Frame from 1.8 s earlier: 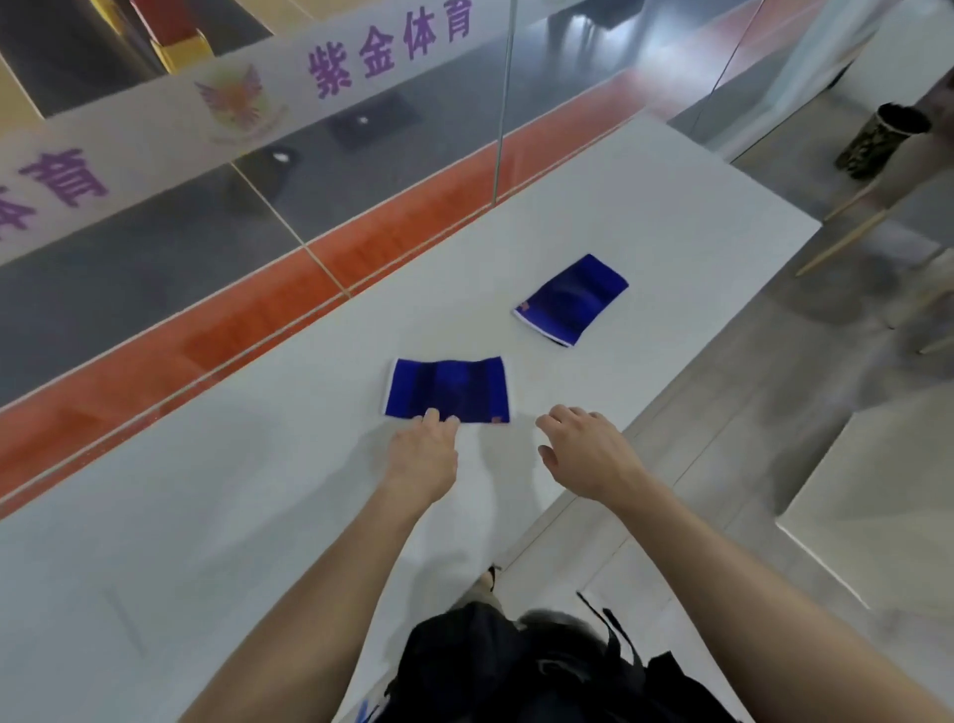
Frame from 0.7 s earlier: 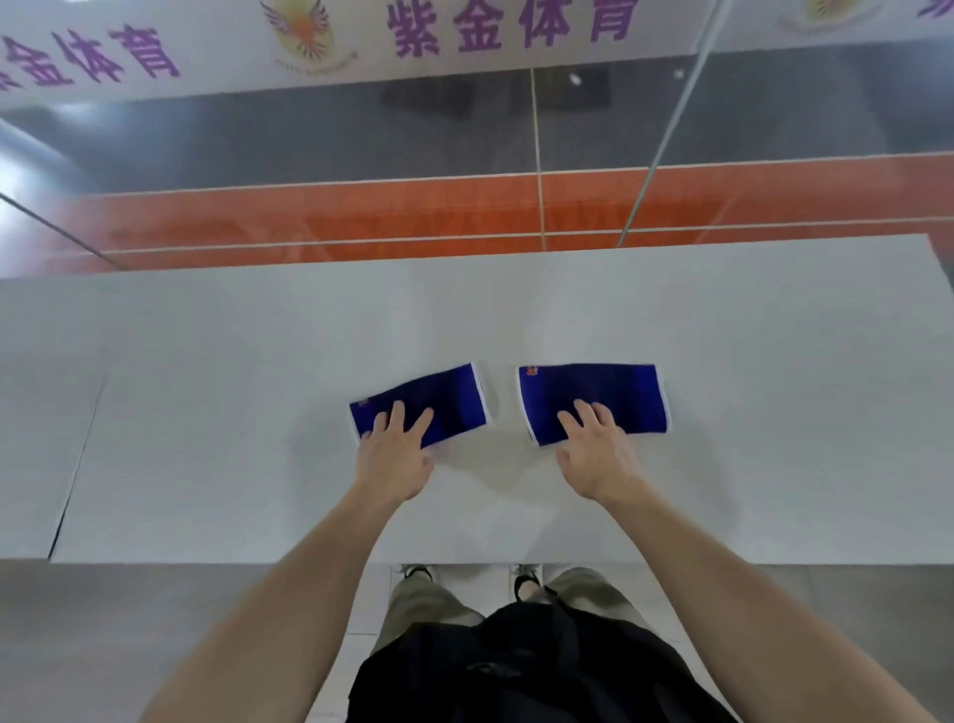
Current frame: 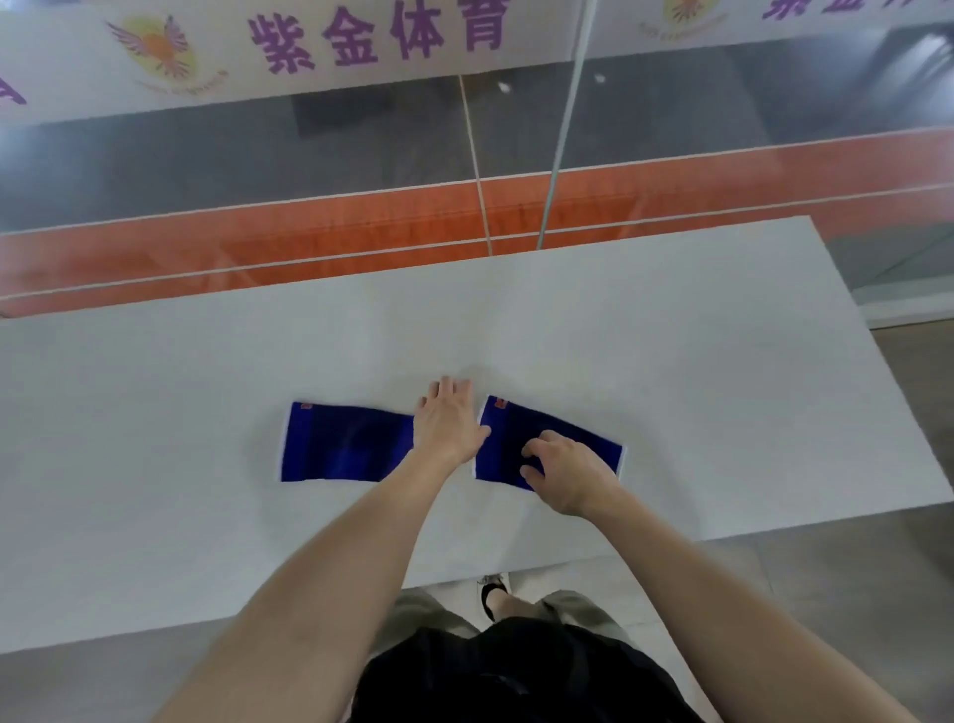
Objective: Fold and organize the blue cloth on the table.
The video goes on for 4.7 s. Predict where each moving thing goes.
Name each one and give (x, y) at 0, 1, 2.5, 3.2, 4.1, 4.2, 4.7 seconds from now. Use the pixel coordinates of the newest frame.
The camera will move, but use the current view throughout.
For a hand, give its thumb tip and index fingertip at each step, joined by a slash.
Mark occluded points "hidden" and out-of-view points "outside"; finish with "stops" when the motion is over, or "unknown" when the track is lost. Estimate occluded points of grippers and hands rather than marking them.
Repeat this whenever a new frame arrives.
blue cloth with white edges: (546, 447) (346, 448) (277, 449) (348, 481) (314, 488) (277, 502) outside
left hand: (486, 427)/(467, 395) (288, 441)/(276, 445) (275, 416)/(280, 422) (340, 429)/(341, 434) (283, 437)/(313, 447) (243, 455)/(273, 465) outside
right hand: (525, 464)/(526, 449) (431, 430)/(429, 423) (327, 439)/(338, 435) (396, 425)/(409, 438) (321, 412)/(336, 443) (283, 421)/(298, 448) outside/(16, 563)

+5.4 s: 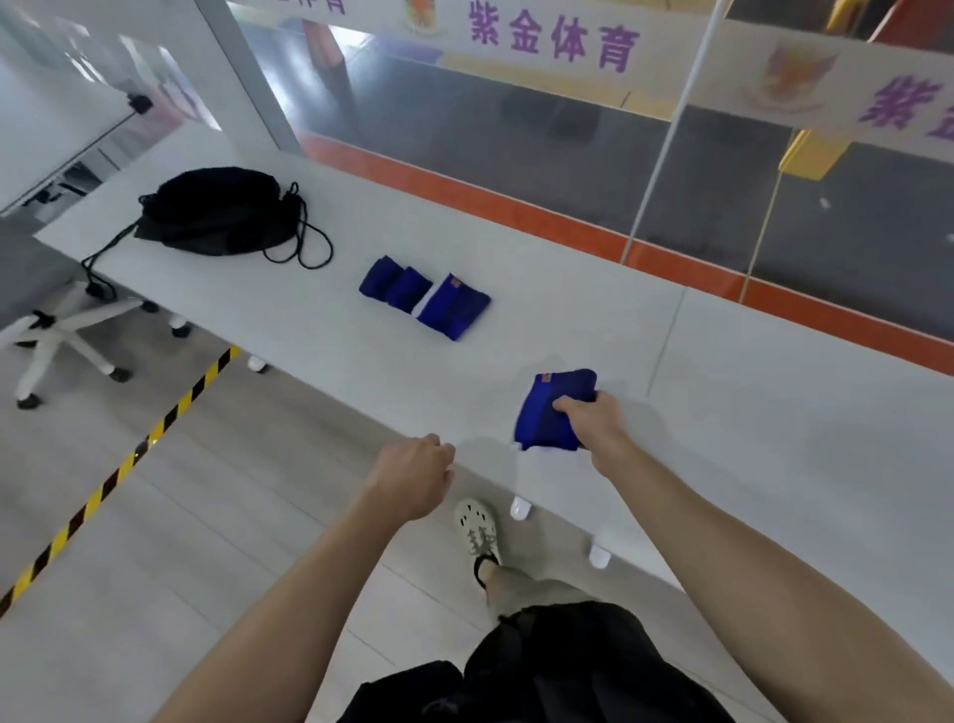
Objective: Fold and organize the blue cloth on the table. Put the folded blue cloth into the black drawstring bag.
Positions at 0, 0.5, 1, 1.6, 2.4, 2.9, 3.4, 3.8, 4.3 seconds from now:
blue cloth with white edges: (553, 408) (516, 346) (518, 355) (512, 345) stops
black drawstring bag: (218, 210) (218, 210) (218, 210) (218, 210) (218, 210) (213, 226) (231, 266) (222, 249) (219, 257)
left hand: (449, 461)/(440, 454) (408, 346)/(410, 344) (441, 330)/(474, 304) (443, 329)/(471, 307) (261, 245)/(266, 236) (233, 292)/(253, 268) (211, 314)/(233, 297) (278, 262)/(285, 263) (395, 299)/(378, 285)
right hand: (553, 402)/(567, 400) (515, 356)/(534, 341) (497, 368)/(515, 342) (487, 357)/(505, 332) (332, 250)/(344, 251) (257, 236)/(253, 223) (253, 287)/(259, 291) (348, 267)/(350, 274) (422, 304)/(435, 294)

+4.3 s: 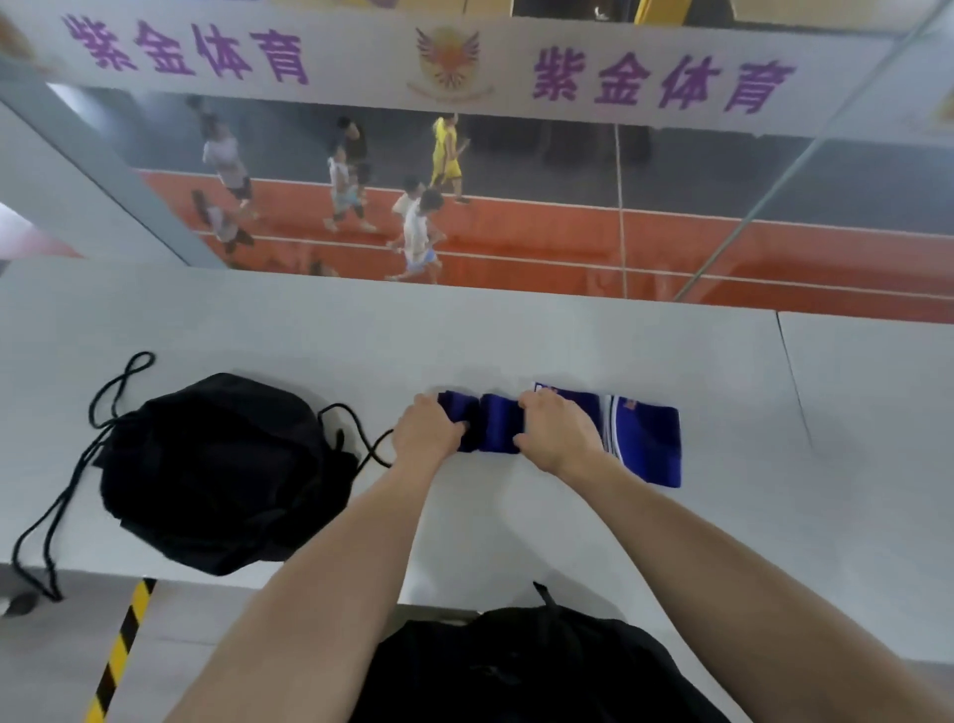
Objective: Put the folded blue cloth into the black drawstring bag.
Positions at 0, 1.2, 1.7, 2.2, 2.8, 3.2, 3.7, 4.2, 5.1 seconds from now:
blue cloth with white edges: (645, 441) (645, 441) (645, 441) (645, 441) (645, 441) (645, 441) (645, 441) (645, 441) (569, 406)
small dark blue cloth bundle: (480, 422) (272, 460) (196, 457) (202, 457) (218, 440) (228, 440) (225, 432) stops
black drawstring bag: (221, 473) (221, 473) (221, 473) (249, 482) (241, 482) (241, 486) (236, 481) (205, 473) (205, 473)
left hand: (466, 429)/(426, 413) (249, 470)/(251, 446) (193, 464)/(197, 446) (198, 470)/(179, 451) (234, 444)/(198, 450) (234, 426)/(224, 461) (221, 449)/(213, 447) (480, 395)/(468, 388) (472, 422)/(460, 438)
right hand: (525, 437)/(528, 414) (289, 459)/(290, 432) (204, 455)/(224, 429) (295, 430)/(304, 386) (255, 414)/(289, 394) (266, 414)/(296, 425) (276, 422)/(310, 410) (541, 435)/(541, 447) (584, 407)/(592, 400)

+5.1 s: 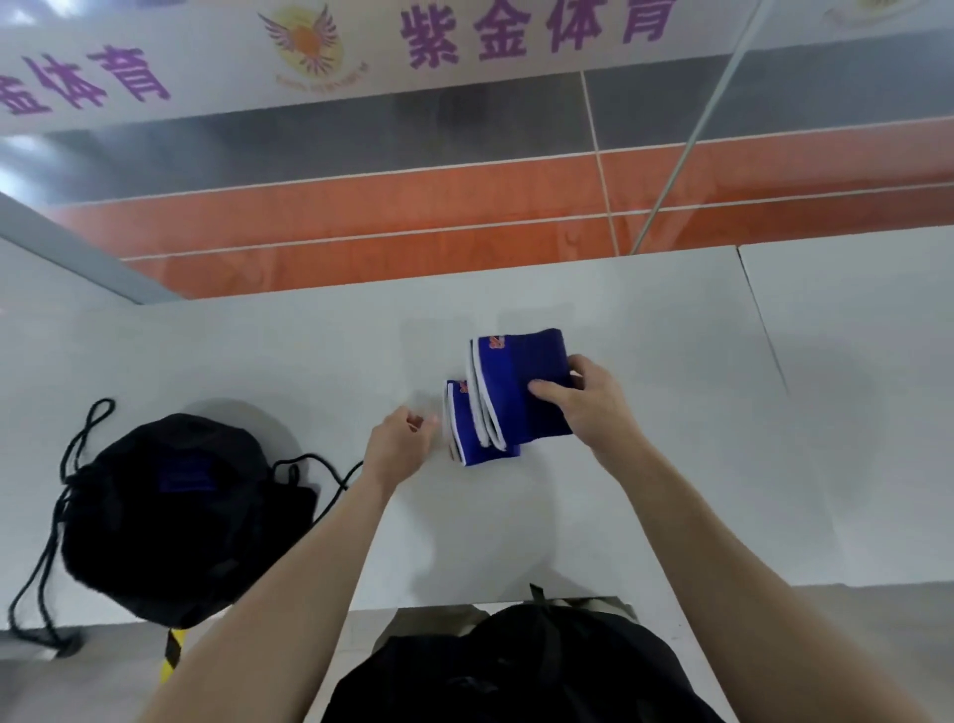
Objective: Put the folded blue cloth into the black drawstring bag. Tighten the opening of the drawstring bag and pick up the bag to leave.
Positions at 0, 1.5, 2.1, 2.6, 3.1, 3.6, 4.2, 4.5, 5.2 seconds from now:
blue cloth with white edges: (520, 388) (166, 556) (211, 512) (232, 508) (184, 512) (187, 532) hidden hidden hidden
small dark blue cloth bundle: (186, 473) (186, 473) (188, 456) (211, 447) (153, 472) (165, 489) hidden hidden hidden
black drawstring bag: (179, 519) (197, 517) (218, 499) (230, 496) (169, 502) (181, 516) (98, 514) (168, 506) (181, 497)
left hand: (434, 416)/(426, 433) (156, 562)/(162, 583) (97, 539)/(99, 526) (120, 482)/(129, 506) (23, 469)/(20, 486) (6, 458)/(12, 499) outside outside (71, 441)/(63, 448)
right hand: (535, 387)/(544, 377) (243, 504)/(293, 455) (268, 444)/(278, 447) (288, 470)/(302, 467) (284, 444)/(300, 463) (279, 571)/(307, 554) (181, 448)/(212, 436) (444, 465)/(452, 437) (309, 462)/(315, 464)

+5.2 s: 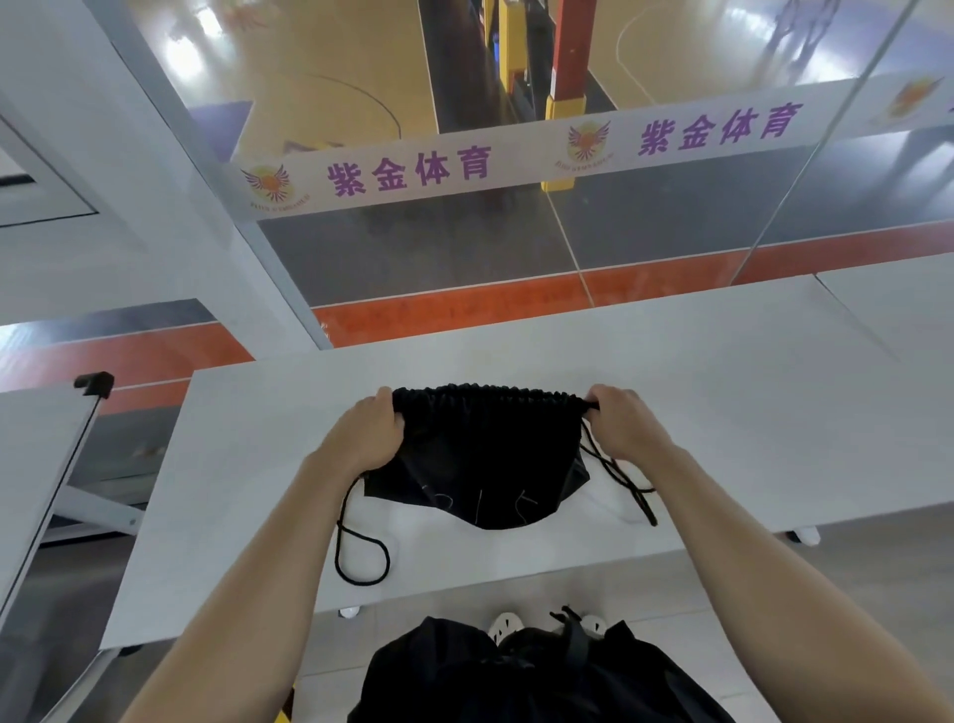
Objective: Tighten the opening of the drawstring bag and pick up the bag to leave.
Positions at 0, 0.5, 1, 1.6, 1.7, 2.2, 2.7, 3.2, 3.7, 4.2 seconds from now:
black drawstring bag: (483, 453) (494, 433) (493, 476) (487, 466) (487, 455) (505, 458) (719, 542) outside hidden hidden
left hand: (398, 411)/(387, 419) (333, 333)/(315, 387) (483, 427)/(456, 405) (453, 392)/(425, 398) (465, 357)/(425, 393) (534, 434)/(525, 369) (790, 522)/(775, 484) outside unknown
right hand: (591, 411)/(591, 416) (683, 341)/(683, 401) (521, 450)/(549, 416) (529, 437)/(579, 442) (515, 388)/(574, 406) (591, 351)/(634, 386) (814, 636)/(834, 607) outside unknown

